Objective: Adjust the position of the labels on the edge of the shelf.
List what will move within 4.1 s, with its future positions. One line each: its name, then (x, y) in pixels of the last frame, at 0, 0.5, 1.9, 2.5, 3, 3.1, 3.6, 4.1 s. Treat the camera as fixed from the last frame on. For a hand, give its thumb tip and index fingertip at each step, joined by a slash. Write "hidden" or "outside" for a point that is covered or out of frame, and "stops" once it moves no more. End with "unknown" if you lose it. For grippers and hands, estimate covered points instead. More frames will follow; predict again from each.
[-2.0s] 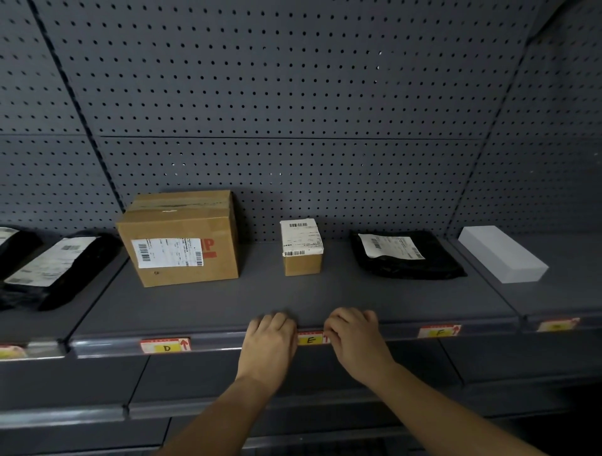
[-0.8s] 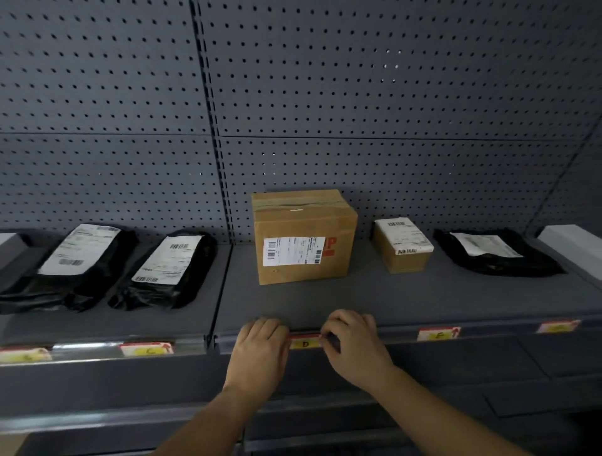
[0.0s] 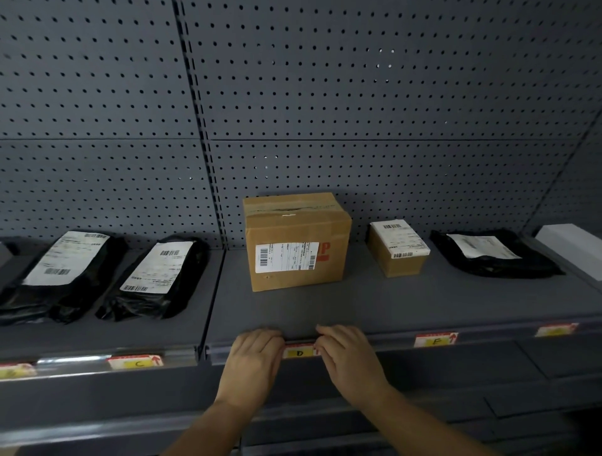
left hand: (280, 350)/(283, 347) (281, 351)/(283, 348) (154, 360)/(160, 354) (105, 369)/(114, 365) (109, 364)/(118, 364) (111, 363)/(118, 365) (109, 358)/(116, 361) (110, 365)/(117, 369)
right hand: (321, 347)/(318, 350) (323, 346)/(318, 348) (185, 359)/(188, 351) (148, 363)/(150, 360) (149, 353)/(154, 355) (149, 355)/(155, 357) (148, 356)/(157, 357) (150, 354)/(154, 352)

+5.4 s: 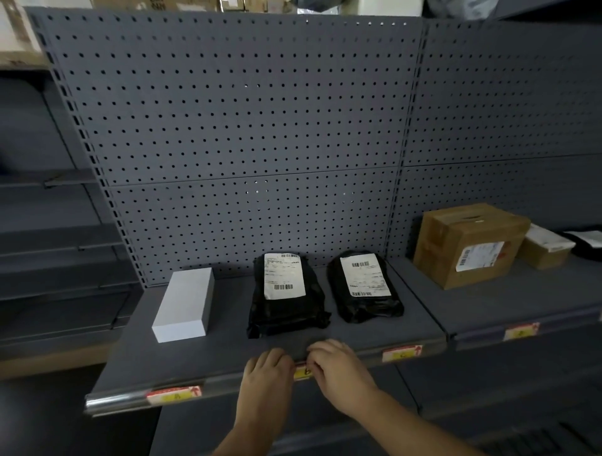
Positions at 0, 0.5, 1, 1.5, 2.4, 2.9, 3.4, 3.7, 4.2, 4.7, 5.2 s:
red and yellow label A: (174, 395) (174, 395) (174, 395) (174, 395) (174, 395) (195, 390) (186, 392) stops
left hand: (289, 391)/(293, 381) (289, 401)/(292, 385) (287, 383)/(290, 376) (285, 394)/(290, 382) (288, 383)/(290, 373) (176, 408)/(178, 393) (155, 410)/(156, 403) (157, 408)/(156, 402) (159, 411)/(158, 406) (157, 388)/(164, 391) (158, 387)/(163, 392)
right hand: (314, 364)/(312, 370) (311, 362)/(309, 368) (310, 365)/(309, 372) (311, 363)/(309, 370) (299, 369)/(295, 365) (198, 389)/(198, 385) (185, 388)/(181, 391) stops

